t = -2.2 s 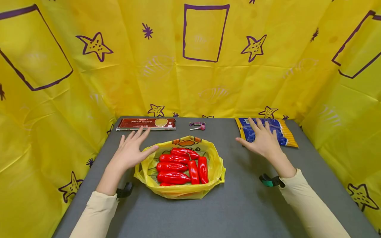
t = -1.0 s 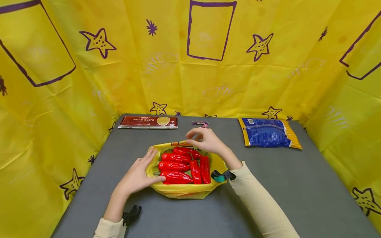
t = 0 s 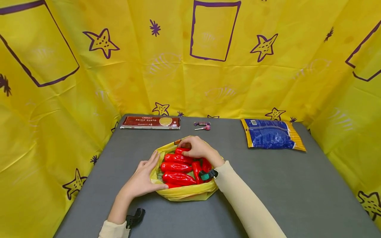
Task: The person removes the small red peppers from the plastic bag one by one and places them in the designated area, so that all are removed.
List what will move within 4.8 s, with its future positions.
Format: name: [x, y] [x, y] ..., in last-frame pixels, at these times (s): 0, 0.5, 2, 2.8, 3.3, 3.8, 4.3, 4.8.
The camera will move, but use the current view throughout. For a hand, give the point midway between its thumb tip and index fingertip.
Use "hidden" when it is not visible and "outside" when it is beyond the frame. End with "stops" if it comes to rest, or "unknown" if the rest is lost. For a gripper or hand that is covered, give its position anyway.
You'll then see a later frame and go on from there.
small red pepper: [185, 153] [187, 152] [189, 149] [192, 144] [206, 143] [232, 148] [232, 161] [232, 162]
right hand: [178, 152] [179, 153] [182, 147] [185, 143] [200, 139] [227, 141] [229, 153] [229, 155]

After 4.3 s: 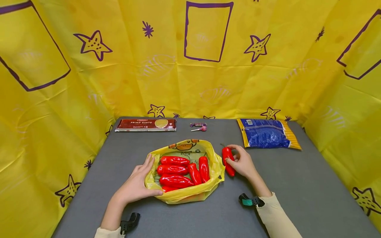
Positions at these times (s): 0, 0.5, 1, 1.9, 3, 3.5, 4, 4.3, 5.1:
right hand: [226, 153] [225, 155] [227, 154] [229, 150] [202, 137] [175, 147] [161, 155] [161, 158] [162, 162]

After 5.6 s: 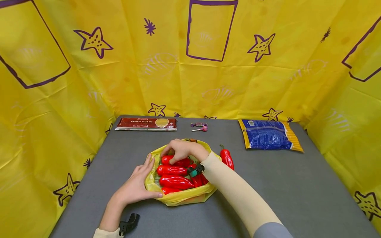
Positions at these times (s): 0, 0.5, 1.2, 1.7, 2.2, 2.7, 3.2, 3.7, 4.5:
small red pepper: [176, 161] [180, 158] [182, 152] [184, 145] [189, 142] [210, 146] [230, 150] [244, 162] [247, 166]
right hand: [162, 161] [165, 159] [169, 152] [171, 139] [179, 133] [202, 134] [225, 139] [241, 150] [243, 154]

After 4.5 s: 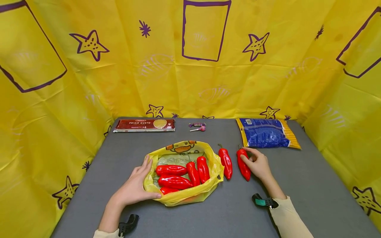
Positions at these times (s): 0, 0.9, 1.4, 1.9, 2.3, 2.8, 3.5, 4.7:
right hand: [240, 153] [242, 151] [244, 149] [238, 145] [228, 138] [211, 131] [184, 128] [157, 164]

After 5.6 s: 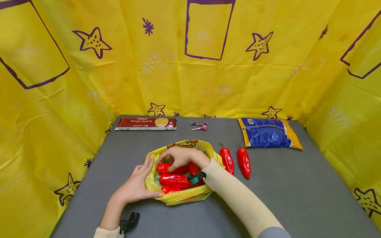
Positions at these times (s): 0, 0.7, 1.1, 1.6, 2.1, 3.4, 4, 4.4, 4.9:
small red pepper: [173, 169] [172, 169] [174, 168] [175, 165] [179, 161] [175, 147] [189, 147] [200, 148] [217, 150]
right hand: [160, 170] [159, 169] [160, 168] [161, 165] [165, 161] [164, 142] [181, 140] [192, 139] [210, 140]

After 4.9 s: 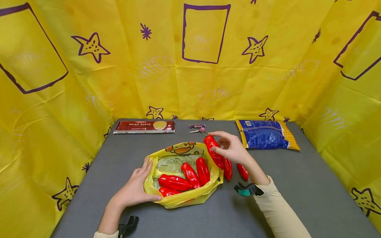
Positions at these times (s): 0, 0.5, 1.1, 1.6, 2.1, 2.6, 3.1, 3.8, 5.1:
small red pepper: [215, 151] [232, 151] [250, 158] [262, 164] [262, 170] stops
right hand: [208, 142] [227, 141] [248, 147] [261, 153] [261, 158] [262, 159] [262, 158] [257, 149] [197, 140]

